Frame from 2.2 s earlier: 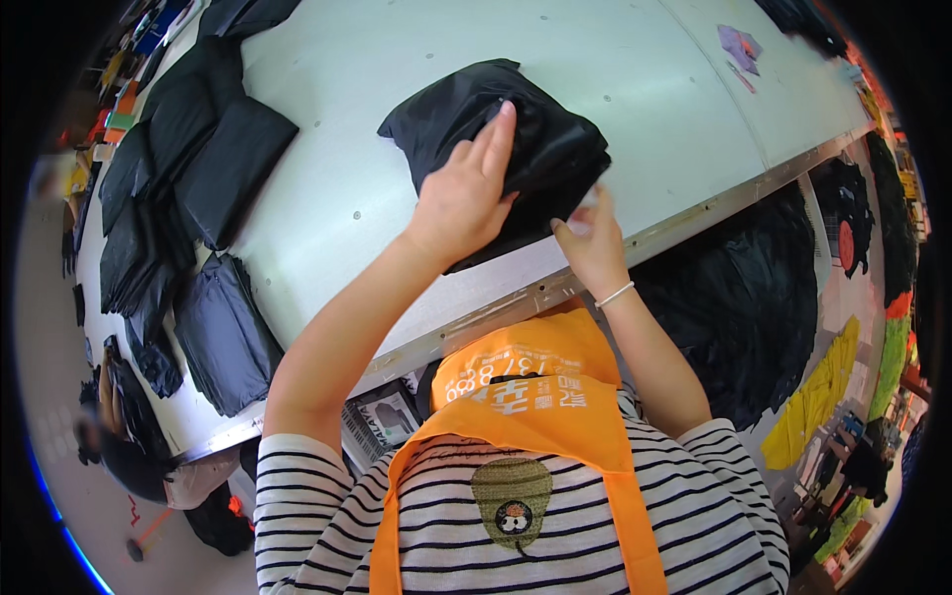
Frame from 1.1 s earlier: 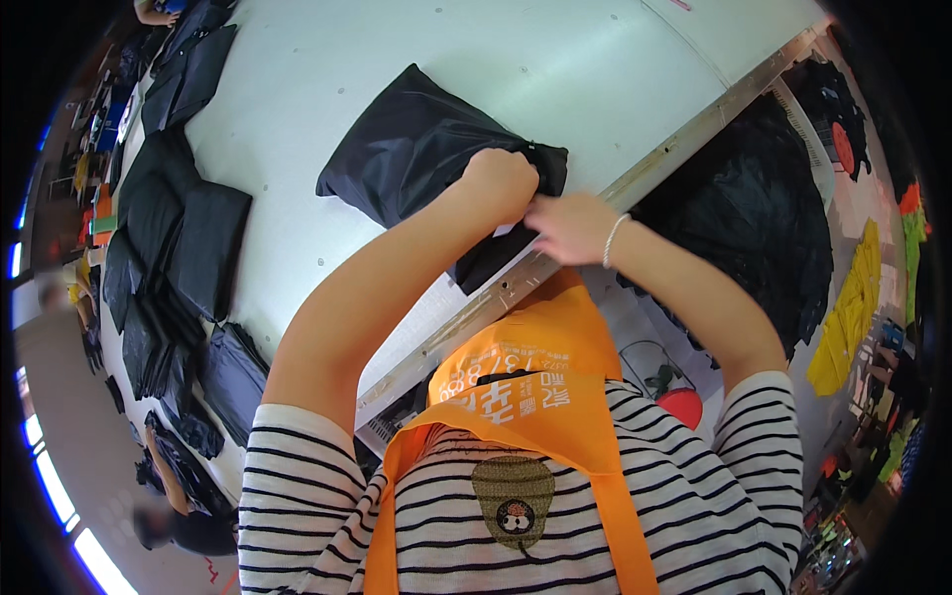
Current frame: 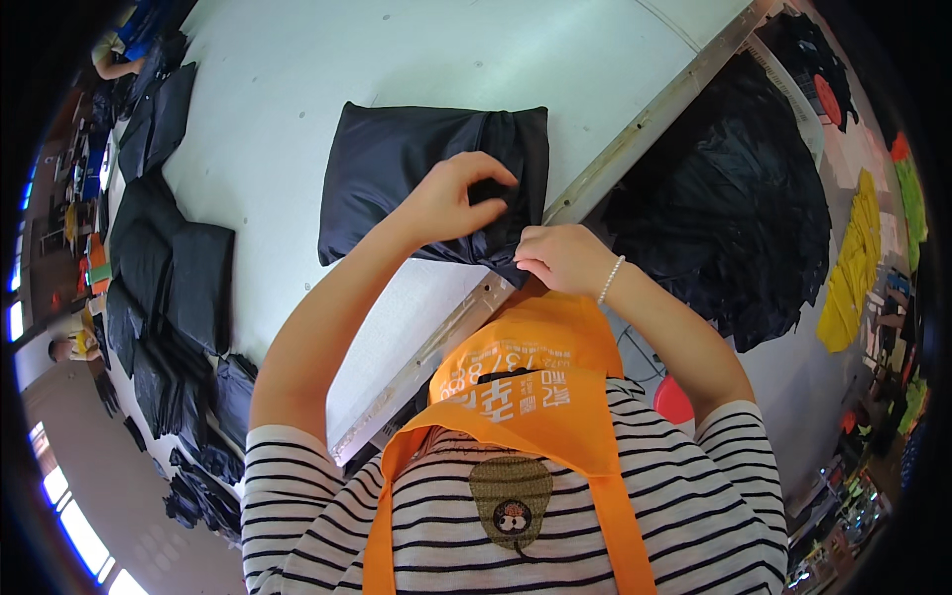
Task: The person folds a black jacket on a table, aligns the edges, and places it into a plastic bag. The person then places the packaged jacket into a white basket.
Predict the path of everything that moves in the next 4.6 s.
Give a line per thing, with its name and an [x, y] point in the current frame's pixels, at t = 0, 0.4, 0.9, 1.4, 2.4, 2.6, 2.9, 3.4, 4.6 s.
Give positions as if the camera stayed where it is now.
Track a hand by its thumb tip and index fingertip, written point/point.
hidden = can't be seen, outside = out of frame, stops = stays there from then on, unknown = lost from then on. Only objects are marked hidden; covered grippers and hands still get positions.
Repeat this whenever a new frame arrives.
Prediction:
black jacket pouch with HIMALAYA label: [434, 186] [438, 182] [445, 190] [435, 187] [407, 206] [401, 217] [406, 220] [413, 214] [426, 214]
left hand: [496, 213]/[506, 183] [518, 221]/[521, 200] [510, 169]/[513, 127] [504, 150]/[500, 122] [482, 185]/[458, 137] [432, 178]/[401, 133] [435, 165]/[413, 128] [424, 140]/[406, 128] [424, 120]/[419, 127]
right hand: [523, 264]/[534, 266] [533, 260]/[536, 262] [539, 144]/[544, 131] [497, 132]/[502, 131] [472, 150]/[477, 145] [454, 146]/[470, 148] [442, 164]/[444, 161] [426, 123]/[423, 110] [434, 128]/[436, 130]

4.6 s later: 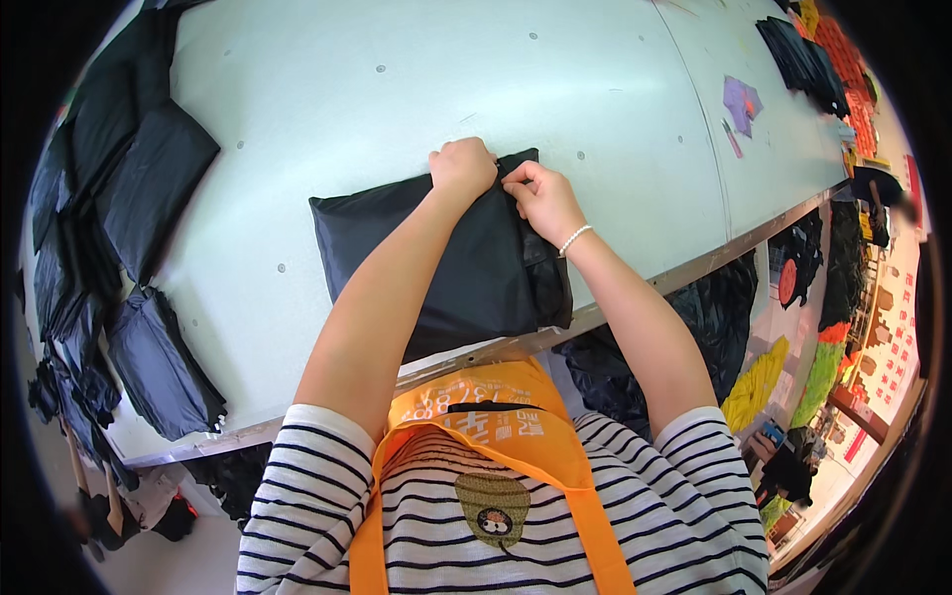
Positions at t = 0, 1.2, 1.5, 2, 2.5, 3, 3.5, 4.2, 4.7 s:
black jacket pouch with HIMALAYA label: [443, 256] [416, 250] [422, 248] [449, 256] [447, 254] [448, 254] [441, 249] [420, 237] [426, 231]
left hand: [490, 160]/[478, 160] [506, 171]/[471, 168] [514, 165]/[476, 173] [521, 168]/[484, 177] [522, 167]/[486, 173] [523, 170]/[489, 175] [523, 171]/[489, 169] [518, 214]/[465, 164] [517, 211]/[465, 169]
right hand: [507, 188]/[507, 190] [527, 240]/[539, 237] [516, 233]/[519, 235] [516, 198]/[513, 189] [528, 216]/[534, 175] [522, 200]/[520, 198] [543, 294]/[553, 294] [540, 290]/[554, 252] [541, 307]/[546, 309]

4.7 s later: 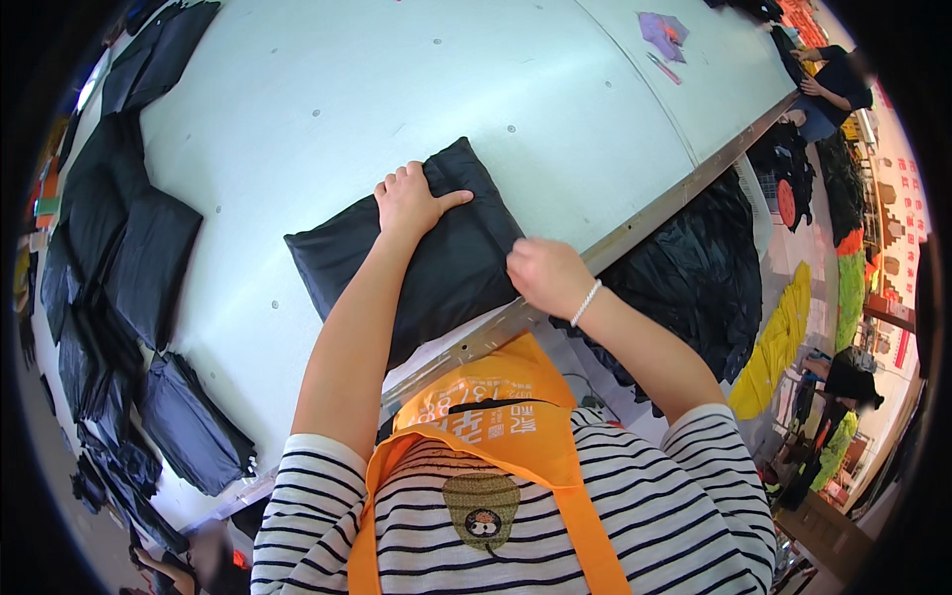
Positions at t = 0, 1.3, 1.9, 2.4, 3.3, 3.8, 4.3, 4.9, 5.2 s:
black jacket pouch with HIMALAYA label: [412, 250] [450, 231] [403, 366] stops
black jacket pouch with HIMALAYA label: hidden [358, 422] [358, 422] [358, 422] [358, 422] [347, 413] [341, 397] [347, 403] [347, 404]
left hand: [469, 196]/[414, 175] [474, 373]/[419, 411] [469, 417]/[463, 430] [509, 406]/[510, 411] [489, 479]/[499, 493] stops
right hand: [514, 276]/[520, 277] [495, 212]/[481, 178] [474, 324]/[457, 306] [561, 288]/[552, 278] [392, 400]/[388, 397] [387, 412]/[385, 410] [383, 395]/[381, 394] [381, 394]/[375, 395] [389, 393]/[384, 396]

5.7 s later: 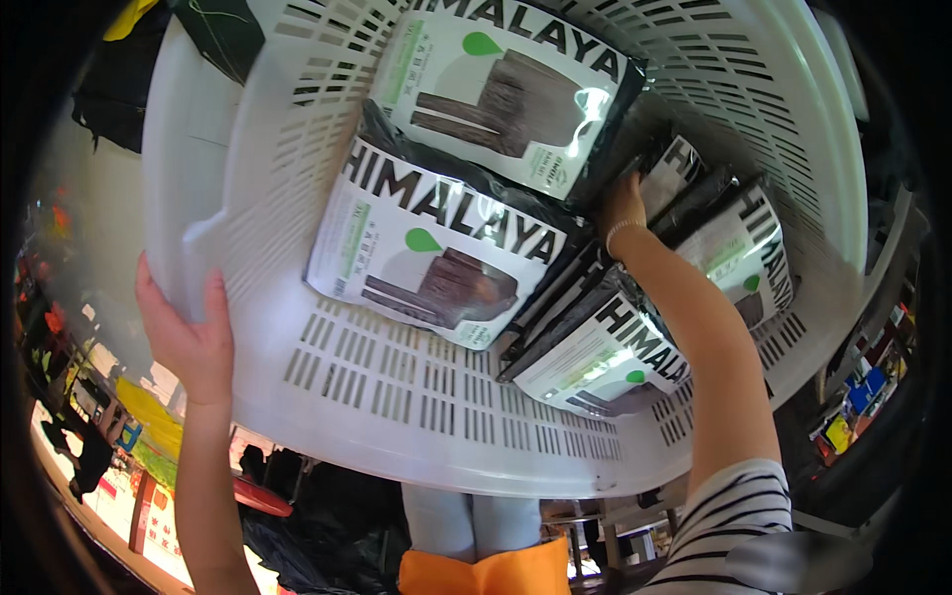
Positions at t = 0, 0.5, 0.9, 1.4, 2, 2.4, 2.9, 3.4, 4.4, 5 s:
black jacket pouch with HIMALAYA label: [602, 354] [602, 354] [602, 354] [602, 354] [602, 354] [602, 354] [602, 354] [602, 354] [639, 426] [401, 14]
black jacket pouch with HIMALAYA label: [732, 260] [731, 253] [663, 231] stops
black jacket pouch with HIMALAYA label: [503, 97] [503, 97] [503, 97] [538, 72] [571, 97] [570, 122] stops
black jacket pouch with HIMALAYA label: [436, 241] [436, 241] [436, 241] [436, 241] [436, 241] [424, 277] [473, 292] [475, 280] stops
left hand: [210, 267]/[152, 246] [218, 269]/[161, 245] [237, 268]/[167, 236] [252, 265]/[180, 229] [250, 261]/[177, 231] [243, 263]/[175, 231] [251, 272]/[180, 242] [243, 264]/[173, 243] [247, 282]/[175, 218] [253, 305]/[182, 225]
right hand: [597, 213]/[614, 190] [613, 219]/[627, 199] [463, 95]/[447, 85] [417, 87]/[426, 67] [388, 119]/[399, 112] [360, 209]/[389, 189] [396, 205]/[410, 186] [450, 235]/[442, 210] [683, 519]/[696, 475] [368, 44]/outside

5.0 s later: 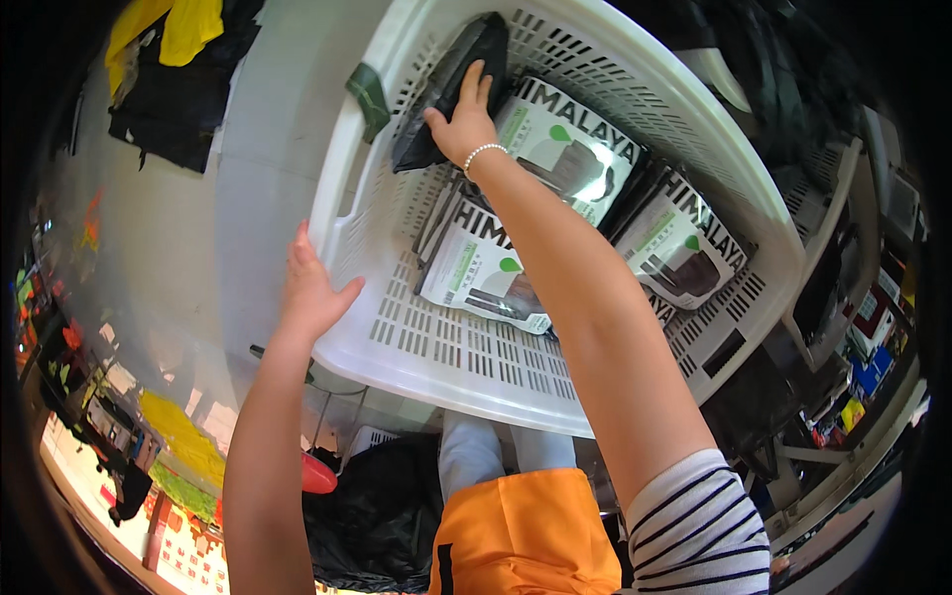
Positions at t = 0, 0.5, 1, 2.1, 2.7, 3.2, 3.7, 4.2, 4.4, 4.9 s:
black jacket pouch with HIMALAYA label: [681, 241] [669, 233] [669, 253] [437, 291] [467, 479] stops
black hooded jacket: hidden hidden hidden hidden [418, 589] outside outside outside outside outside
left hand: [350, 280]/[297, 223] [322, 276]/[278, 226] [335, 260]/[276, 211] [390, 340]/[419, 290] [350, 385]/[376, 322] outside outside outside outside outside
right hand: [431, 112]/[483, 65] [699, 289]/[700, 292] [697, 315]/[697, 304] [431, 492]/[435, 482] [340, 538]/[335, 531] [347, 570]/[344, 567] outside outside outside outside

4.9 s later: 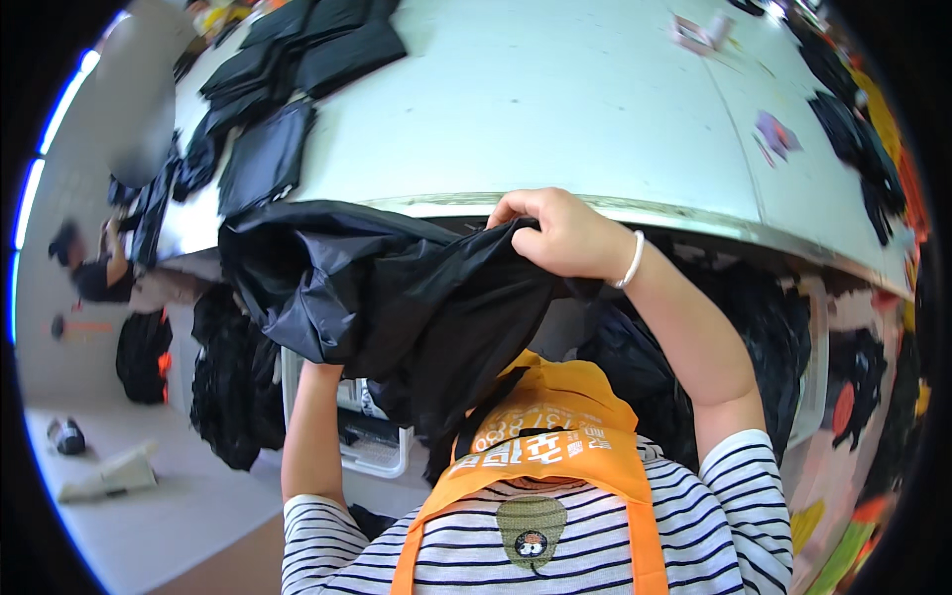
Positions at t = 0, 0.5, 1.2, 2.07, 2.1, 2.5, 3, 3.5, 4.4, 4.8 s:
black hooded jacket: [402, 305] [451, 352] [658, 339] [500, 285] [498, 287] [493, 171] [497, 200] [494, 180] [502, 156] [531, 158]
pink thread snips: [765, 150] [765, 150] [765, 150] [765, 150] [765, 150] [765, 150] [765, 150] [765, 150] [765, 150] [754, 209]
left hand: [339, 276]/[325, 244] [397, 378]/[393, 342] [481, 295]/[477, 239] [204, 207]/[245, 155] [202, 205]/[245, 155] [180, 74]/[189, 74] [411, 110]/[379, 100] [427, 164]/[401, 139] [545, 102]/[536, 98] [529, 102]/[521, 95]
right hand: [521, 239]/[500, 230] [357, 233]/[354, 223] [856, 236]/[848, 170] [878, 303]/[885, 298] [878, 301]/[882, 295] unknown

